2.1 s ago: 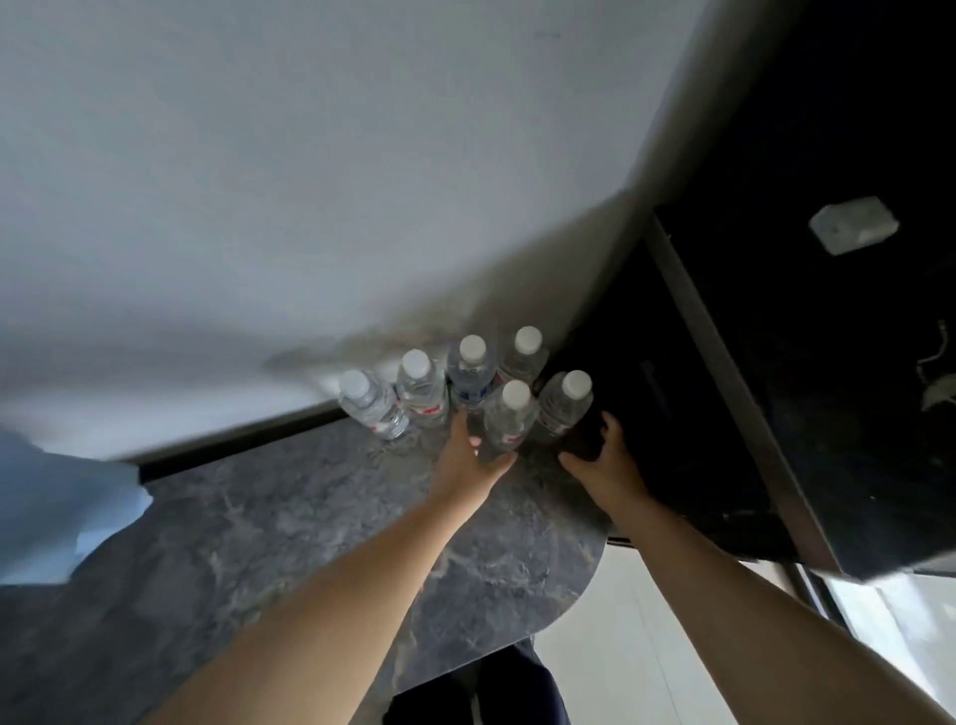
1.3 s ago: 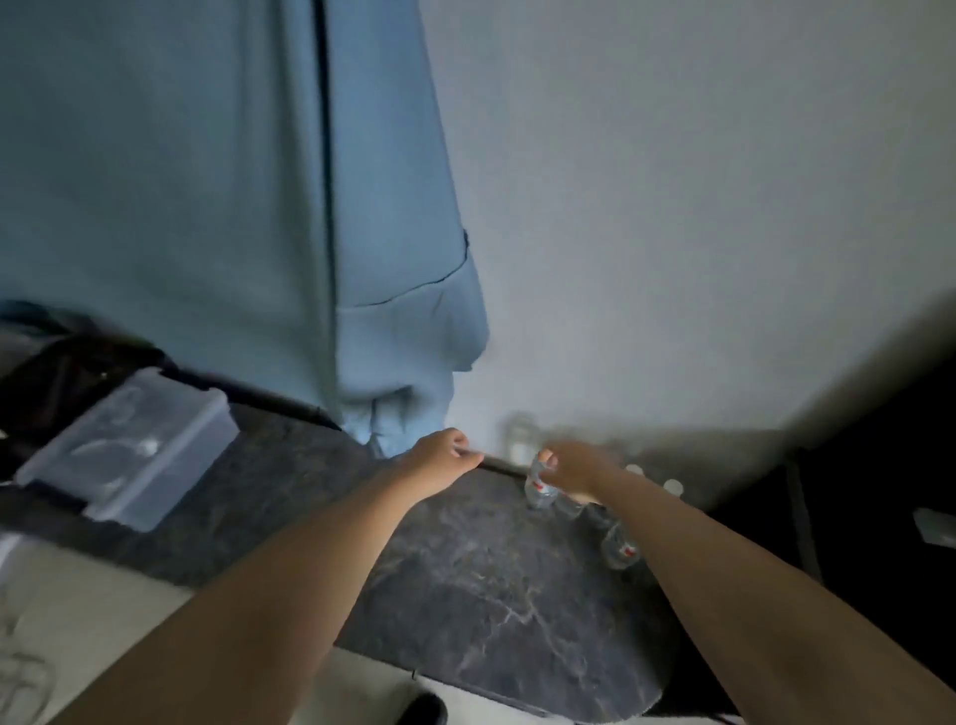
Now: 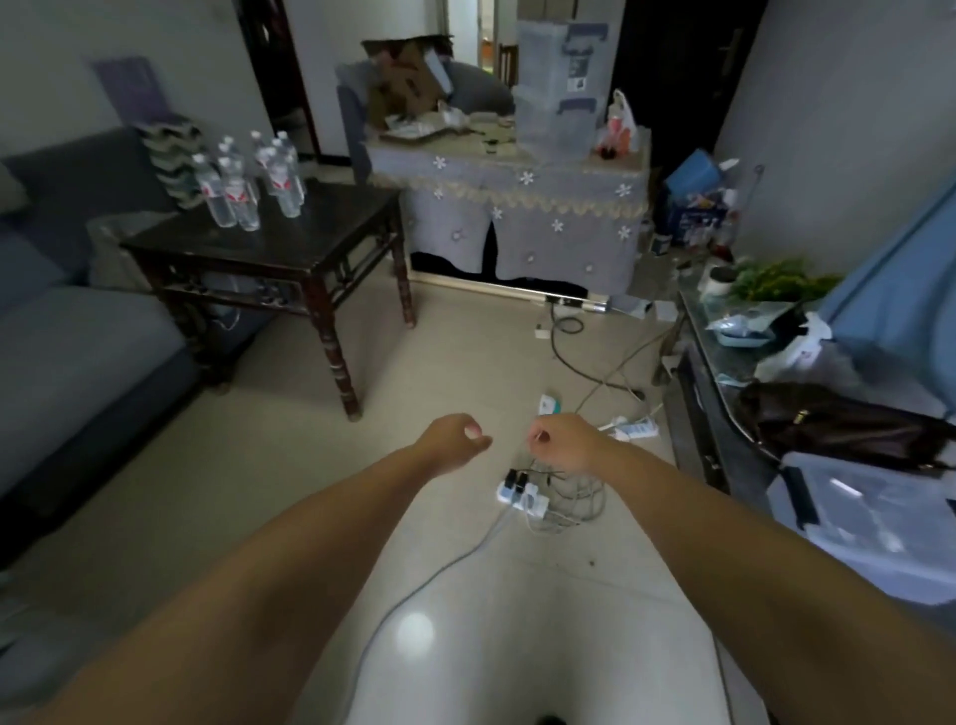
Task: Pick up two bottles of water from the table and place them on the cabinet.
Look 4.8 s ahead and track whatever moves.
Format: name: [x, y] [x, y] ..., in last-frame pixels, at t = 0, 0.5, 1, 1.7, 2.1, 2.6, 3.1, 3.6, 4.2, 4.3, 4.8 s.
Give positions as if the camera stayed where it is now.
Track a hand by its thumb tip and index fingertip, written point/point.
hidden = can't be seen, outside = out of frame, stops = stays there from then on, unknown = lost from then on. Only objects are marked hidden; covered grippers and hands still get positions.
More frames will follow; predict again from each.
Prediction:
clear water bottle with red label: [241, 197] [241, 197] [241, 197] [241, 197] [241, 197] [241, 197] [235, 200] [304, 181] [440, 172] [465, 175] [513, 217]
clear water bottle with red label: [284, 185] [284, 185] [284, 185] [284, 185] [284, 185] [284, 185] [279, 191] [337, 179] [475, 174] [500, 185] [523, 241]
left hand: [488, 438]/[476, 437] [423, 303]/[416, 311] [383, 264]/[379, 272] [346, 200]/[342, 207] [312, 191]/[310, 198] [258, 199]/[228, 204] [252, 203]/[231, 208] [314, 184]/[299, 187] [442, 182]/[442, 181] [462, 182]/[465, 187] [500, 225]/[515, 227]
right hand: [541, 441]/[534, 448] [464, 299]/[465, 306] [412, 259]/[411, 267] [373, 190]/[375, 198] [341, 185]/[339, 189] [289, 193]/[288, 183] [277, 199]/[281, 193] [331, 185]/[341, 180] [461, 184]/[478, 185] [482, 191]/[502, 199] [505, 237]/[525, 261]

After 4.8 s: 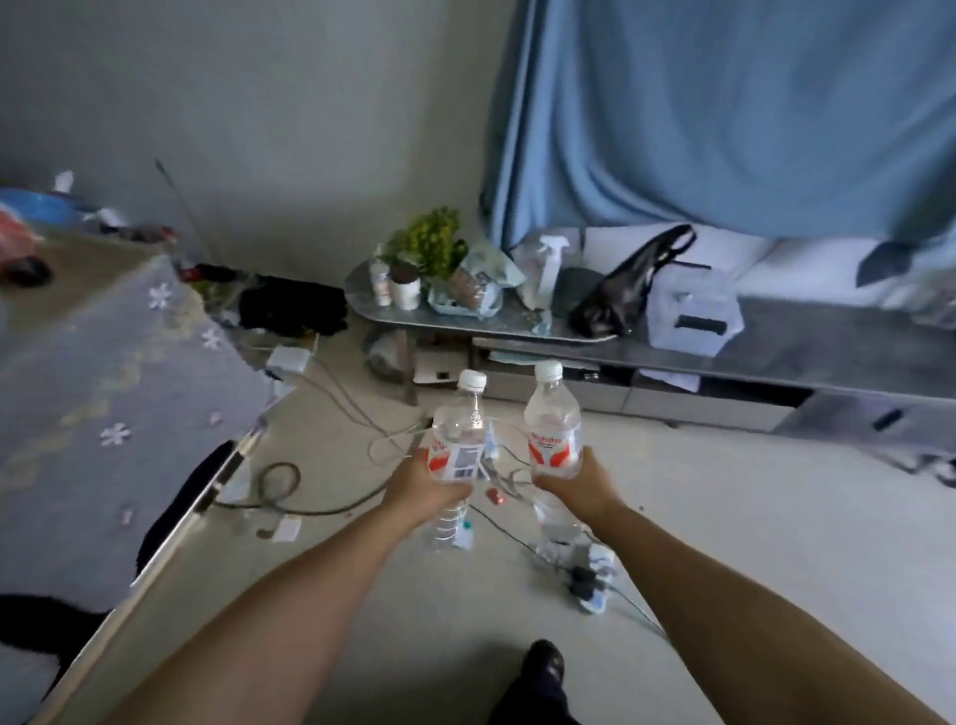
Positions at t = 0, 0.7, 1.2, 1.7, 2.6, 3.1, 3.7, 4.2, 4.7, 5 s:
clear water bottle with red label: [456, 454] [879, 540] outside outside outside outside outside outside outside outside
clear water bottle with red label: [554, 445] outside outside outside outside outside outside outside outside hidden
left hand: [475, 487]/[448, 462] [909, 583]/[847, 533] outside outside outside outside outside outside outside outside
right hand: [527, 481]/[550, 460] outside outside outside outside outside outside outside outside outside

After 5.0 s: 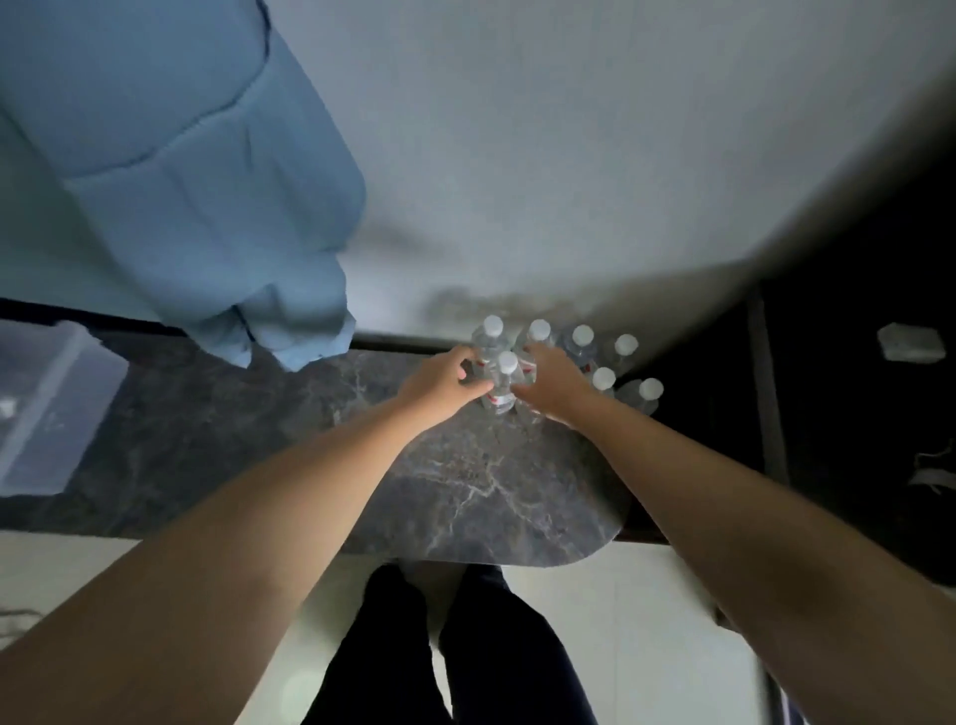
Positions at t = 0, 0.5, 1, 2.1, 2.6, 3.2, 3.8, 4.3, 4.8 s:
left hand: [493, 381]/[475, 360] [177, 516]/[150, 499] outside unknown
right hand: [507, 384]/[522, 355] [225, 493]/[219, 422] outside unknown

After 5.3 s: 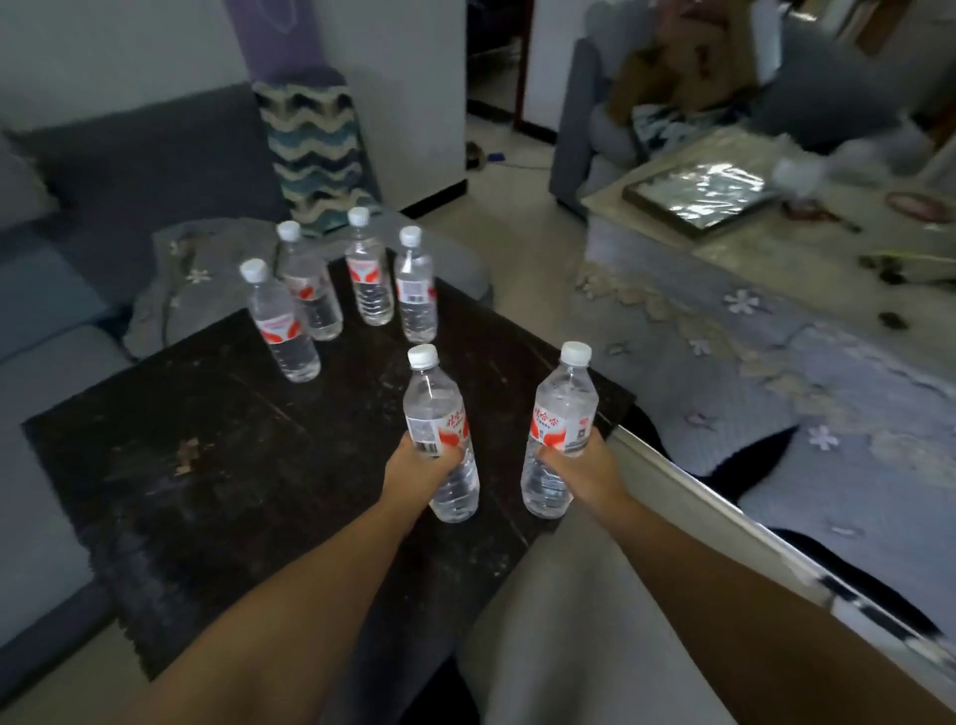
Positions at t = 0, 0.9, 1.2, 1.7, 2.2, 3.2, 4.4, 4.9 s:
clear water bottle with red label: [441, 433] outside outside hidden hidden hidden hidden hidden
clear water bottle with red label: [559, 431] outside hidden hidden hidden hidden hidden hidden
left hand: [464, 449]/[450, 434] outside outside unknown
right hand: [532, 453]/[553, 431] outside unknown

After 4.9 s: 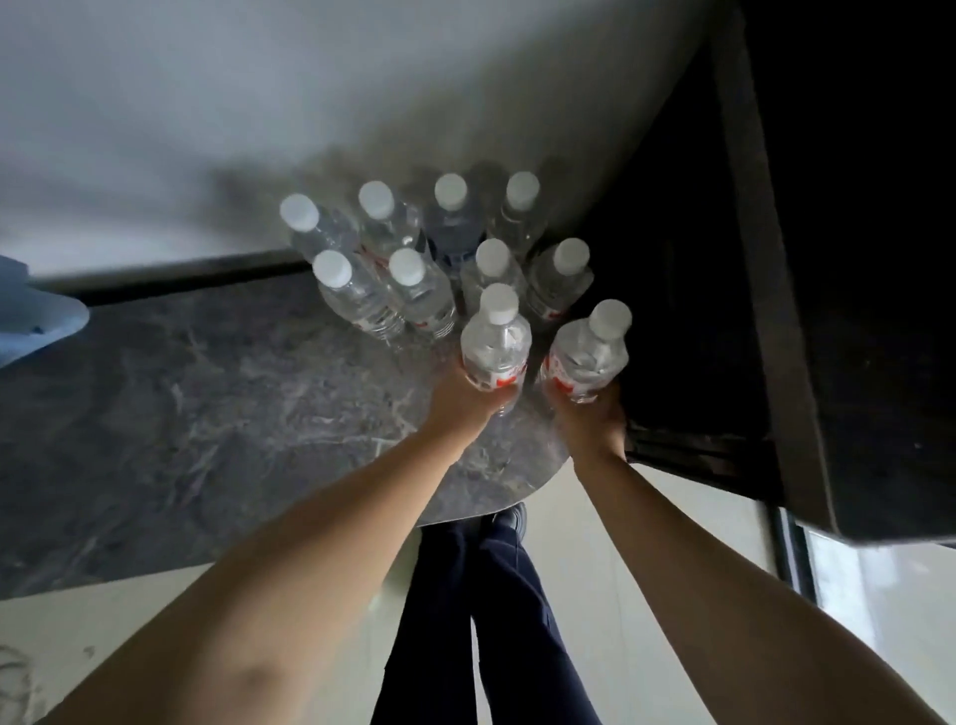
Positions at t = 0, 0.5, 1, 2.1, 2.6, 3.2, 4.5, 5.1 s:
clear water bottle with red label: [494, 347] [518, 342] stops
clear water bottle with red label: [584, 356] [586, 336] stops
left hand: [522, 391]/[490, 361] [549, 368]/[512, 321] [503, 400]/[452, 346] outside unknown
right hand: [546, 381]/[586, 370] [530, 350]/[580, 340] [527, 402]/[580, 362] outside unknown

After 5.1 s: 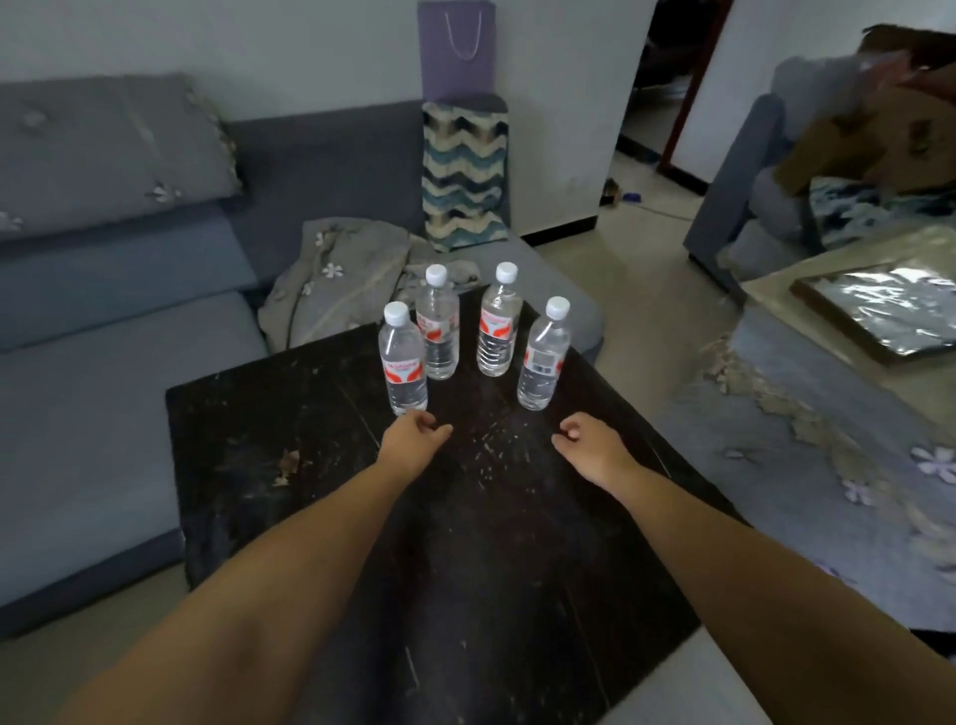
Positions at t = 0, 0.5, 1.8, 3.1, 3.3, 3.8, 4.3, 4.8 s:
clear water bottle with red label: [403, 360] [399, 357] [726, 595] hidden hidden hidden hidden hidden
clear water bottle with red label: [544, 356] [546, 353] [899, 724] hidden hidden hidden hidden hidden
left hand: [451, 426]/[435, 424] [436, 374]/[378, 360] [742, 638]/[720, 576] unknown
right hand: [554, 437]/[560, 431] [519, 376]/[551, 339] [831, 711]/[900, 707] unknown

